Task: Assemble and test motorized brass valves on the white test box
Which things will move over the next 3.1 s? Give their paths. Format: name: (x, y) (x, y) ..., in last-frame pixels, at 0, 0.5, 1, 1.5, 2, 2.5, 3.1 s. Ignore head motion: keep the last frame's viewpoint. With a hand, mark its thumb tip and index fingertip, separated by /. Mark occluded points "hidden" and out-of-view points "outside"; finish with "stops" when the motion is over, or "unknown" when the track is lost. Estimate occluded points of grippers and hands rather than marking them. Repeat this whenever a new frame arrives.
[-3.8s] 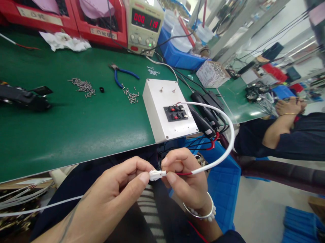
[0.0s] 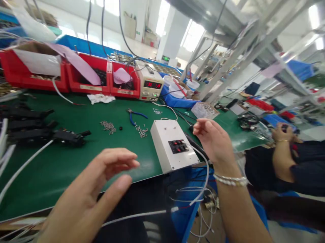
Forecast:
black valve actuator with white cable: (70, 138) (97, 150) (142, 184) (146, 185) (137, 189) (134, 187) (107, 153)
left hand: (120, 172)/(125, 157) (85, 155)/(92, 149) (120, 188)/(129, 195) (126, 192)/(134, 200) (135, 208)/(132, 168) (133, 197)/(134, 166) (100, 169)/(106, 164)
right hand: (204, 122)/(197, 121) (147, 184)/(131, 173) (157, 177)/(142, 167) (161, 182)/(150, 165) (145, 203)/(146, 171) (142, 201)/(143, 171) (131, 179)/(128, 169)

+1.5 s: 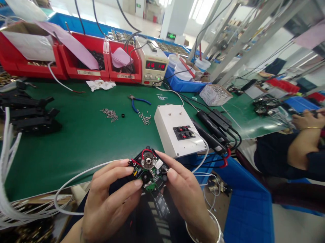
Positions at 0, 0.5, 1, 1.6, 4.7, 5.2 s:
black valve actuator with white cable: (150, 171) (140, 175) (138, 173) (124, 137) stops
left hand: (130, 177)/(137, 185) (138, 193)/(133, 154) (136, 182)/(137, 153) (104, 155)/(111, 151) unknown
right hand: (165, 168)/(154, 152) (149, 189)/(149, 157) (146, 186)/(146, 157) (135, 165)/(133, 155) unknown

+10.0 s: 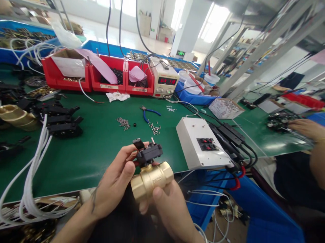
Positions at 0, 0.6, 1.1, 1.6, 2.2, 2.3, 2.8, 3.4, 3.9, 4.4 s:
black valve actuator with white cable: (149, 155) (144, 144) (143, 143) (144, 146) (143, 147) (144, 147) (146, 146) (146, 146) (142, 147) (140, 141)
brass valve body: (152, 182) (150, 154) (149, 154) (153, 159) (153, 160) (154, 161) (153, 160) (154, 160) (153, 160) (148, 149)
small silver screw: hidden hidden hidden hidden hidden hidden hidden (149, 135) (148, 150) hidden
left hand: (135, 160)/(143, 145) (143, 153)/(146, 143) (146, 152)/(147, 143) (149, 160)/(146, 146) (150, 162)/(147, 147) (150, 163)/(147, 147) (149, 161)/(146, 147) (149, 161)/(147, 147) (150, 160)/(147, 147) (143, 148)/(146, 142)
right hand: (154, 188)/(146, 173) (170, 129)/(169, 125) (156, 120)/(154, 120) (151, 145)/(151, 147) (153, 148)/(151, 152) (153, 150)/(151, 151) (152, 118)/(150, 117) (147, 130)/(147, 130) (150, 147)/(149, 151) (149, 136)/(147, 137)

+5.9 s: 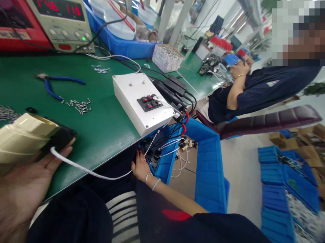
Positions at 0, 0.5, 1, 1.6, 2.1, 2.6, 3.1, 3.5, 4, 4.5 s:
black valve actuator with white cable: hidden (37, 137) (25, 140) outside outside (12, 163) outside outside (20, 151) (26, 150)
right hand: (132, 164)/(137, 152) (97, 99)/(92, 99) (90, 93)/(86, 94) (37, 148)/(17, 155) (35, 149)/(23, 155) (31, 159)/(20, 158) (41, 114)/(34, 111) (16, 141)/(34, 121) outside/(23, 135) (24, 143)/(24, 127)

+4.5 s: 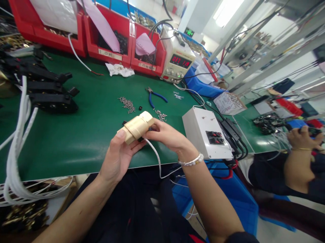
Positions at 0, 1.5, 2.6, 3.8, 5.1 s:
black valve actuator with white cable: (144, 134) (152, 134) (150, 135) (151, 129) (176, 153)
brass valve body: (137, 128) (160, 149) (160, 150) (155, 142) (173, 139)
left hand: (126, 125)/(139, 120) (161, 154)/(149, 133) (162, 156)/(152, 133) (151, 141)/(151, 131) (167, 133)/(170, 128)
right hand: (144, 130)/(141, 119) (163, 111)/(157, 112) (159, 136)/(157, 140) (162, 101)/(157, 101) (185, 151)/(181, 151)

